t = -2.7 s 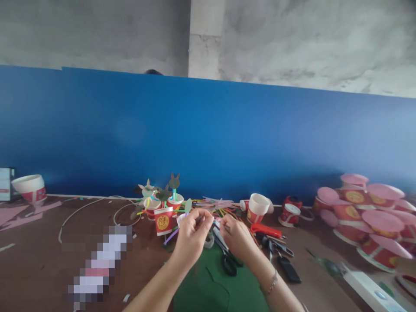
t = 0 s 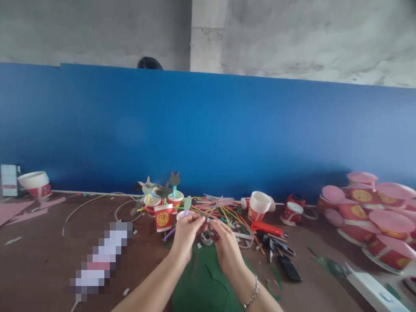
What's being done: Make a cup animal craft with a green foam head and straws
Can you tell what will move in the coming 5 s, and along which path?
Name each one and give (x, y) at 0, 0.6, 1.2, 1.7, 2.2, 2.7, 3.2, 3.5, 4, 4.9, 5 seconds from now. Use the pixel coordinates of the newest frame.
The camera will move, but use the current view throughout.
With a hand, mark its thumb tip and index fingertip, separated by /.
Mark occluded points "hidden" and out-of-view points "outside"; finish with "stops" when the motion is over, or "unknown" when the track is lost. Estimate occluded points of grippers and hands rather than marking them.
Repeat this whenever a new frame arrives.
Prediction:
left hand: (208, 217)/(203, 218) (208, 217)/(204, 220) (207, 217)/(203, 219) (207, 218)/(203, 218) (208, 218)/(203, 215) (205, 222)/(201, 212) (207, 225)/(204, 217) (209, 220)/(208, 223) (209, 222)/(208, 229) (205, 221)/(207, 222) (205, 221)/(207, 222)

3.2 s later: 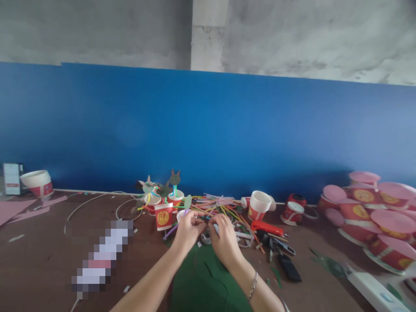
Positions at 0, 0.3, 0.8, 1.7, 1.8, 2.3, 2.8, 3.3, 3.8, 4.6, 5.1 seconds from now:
left hand: (207, 225)/(204, 216) (209, 219)/(208, 223) (209, 221)/(208, 228) (205, 220)/(207, 221) (205, 221)/(208, 222) (205, 221)/(208, 222) (205, 221)/(208, 222) (205, 221)/(208, 222) (205, 220)/(208, 221) (208, 220)/(208, 224) (209, 220)/(208, 225)

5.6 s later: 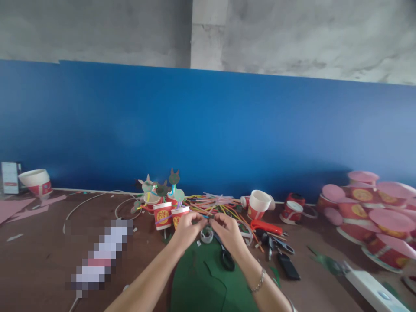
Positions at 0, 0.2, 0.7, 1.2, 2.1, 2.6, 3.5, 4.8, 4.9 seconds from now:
small white stapler: hidden hidden hidden hidden hidden hidden (218, 240) (210, 224) (210, 224)
small green foam ear piece: (207, 218) (208, 218) (208, 218) (208, 218) (208, 219) (208, 220) (200, 223) (201, 216) (201, 216)
left hand: (208, 219)/(208, 223) (207, 220)/(208, 223) (205, 220)/(206, 223) (205, 221)/(208, 225) (205, 221)/(209, 226) (205, 223)/(209, 226) (205, 228)/(208, 224) (198, 215)/(200, 219) (199, 216)/(201, 219)

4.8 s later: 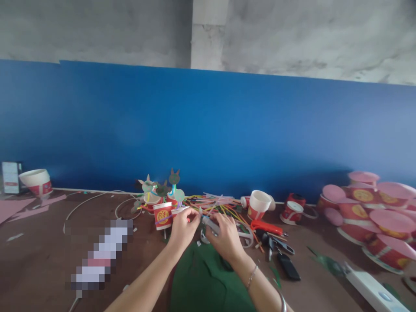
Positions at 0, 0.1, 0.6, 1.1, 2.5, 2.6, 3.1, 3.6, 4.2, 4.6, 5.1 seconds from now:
red paper cup with round green foam head and purple straws: (179, 218) (179, 218) (179, 218) (179, 218) (194, 239) (196, 242) (196, 244) (196, 244) (196, 246) (192, 241) (180, 249)
small white stapler: (211, 224) (211, 224) (212, 221) hidden (224, 234) stops
small green foam ear piece: (202, 216) (202, 216) (204, 218) (200, 223) (223, 210) (223, 210) (221, 210) (220, 209) (220, 210) (214, 206) hidden
left hand: (199, 215)/(201, 219) (199, 216)/(201, 219) (200, 216)/(200, 221) (201, 225)/(203, 228) (206, 242)/(215, 242) (208, 245)/(217, 244) (210, 246)/(219, 246) (209, 245)/(218, 246) (211, 247)/(220, 247) (205, 239)/(213, 237) (187, 226)/(189, 222)
right hand: (211, 227)/(210, 224) (211, 227)/(209, 224) (212, 220)/(210, 224) (217, 228)/(212, 222) (224, 209)/(224, 209) (224, 210)/(224, 210) (222, 210)/(222, 211) (220, 210)/(221, 210) (220, 214)/(222, 210) (221, 214)/(218, 205) (215, 235)/(210, 238)

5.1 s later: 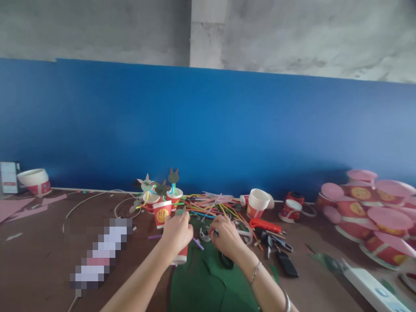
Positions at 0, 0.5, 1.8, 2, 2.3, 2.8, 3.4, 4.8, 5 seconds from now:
white double-sided tape roll: (243, 232) (243, 232) (233, 221) (231, 220) (211, 217) stops
left hand: (186, 225)/(188, 220) (184, 223)/(188, 219) (198, 224)/(201, 224) (197, 226)/(202, 224) (196, 221)/(203, 221) (205, 223)/(209, 210) (200, 219)/(203, 213) (204, 221)/(207, 224) (206, 218)/(208, 224)
right hand: (214, 234)/(209, 236) (199, 257)/(196, 251) (233, 228)/(232, 231) (232, 222)/(230, 223) (219, 214)/(214, 217) (208, 221)/(203, 217) (208, 220)/(208, 226) (209, 222)/(211, 231) (210, 219)/(213, 229)

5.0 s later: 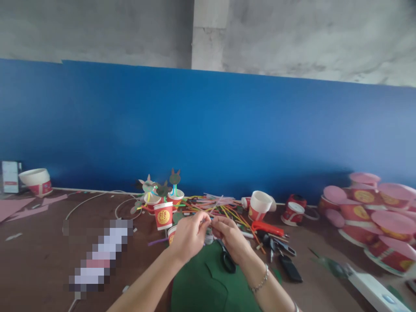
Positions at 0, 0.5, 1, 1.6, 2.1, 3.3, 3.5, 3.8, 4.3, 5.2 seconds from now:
white double-sided tape roll: (213, 220) (228, 226) (244, 232) stops
left hand: (208, 220)/(210, 226) (203, 207)/(206, 216) (207, 211)/(208, 220) (199, 209)/(206, 208) (205, 211)/(214, 206) (207, 212)/(216, 208) (208, 213)/(216, 210) (211, 221)/(211, 222) (207, 227)/(208, 229) (206, 222)/(208, 226)
right hand: (212, 221)/(215, 231) (227, 224)/(225, 227) (210, 219)/(212, 225) (209, 220)/(210, 226) (204, 223)/(208, 231) (204, 223)/(205, 230) (205, 224)/(209, 232) (208, 225)/(212, 231) (209, 230)/(212, 234) (212, 223)/(209, 229)

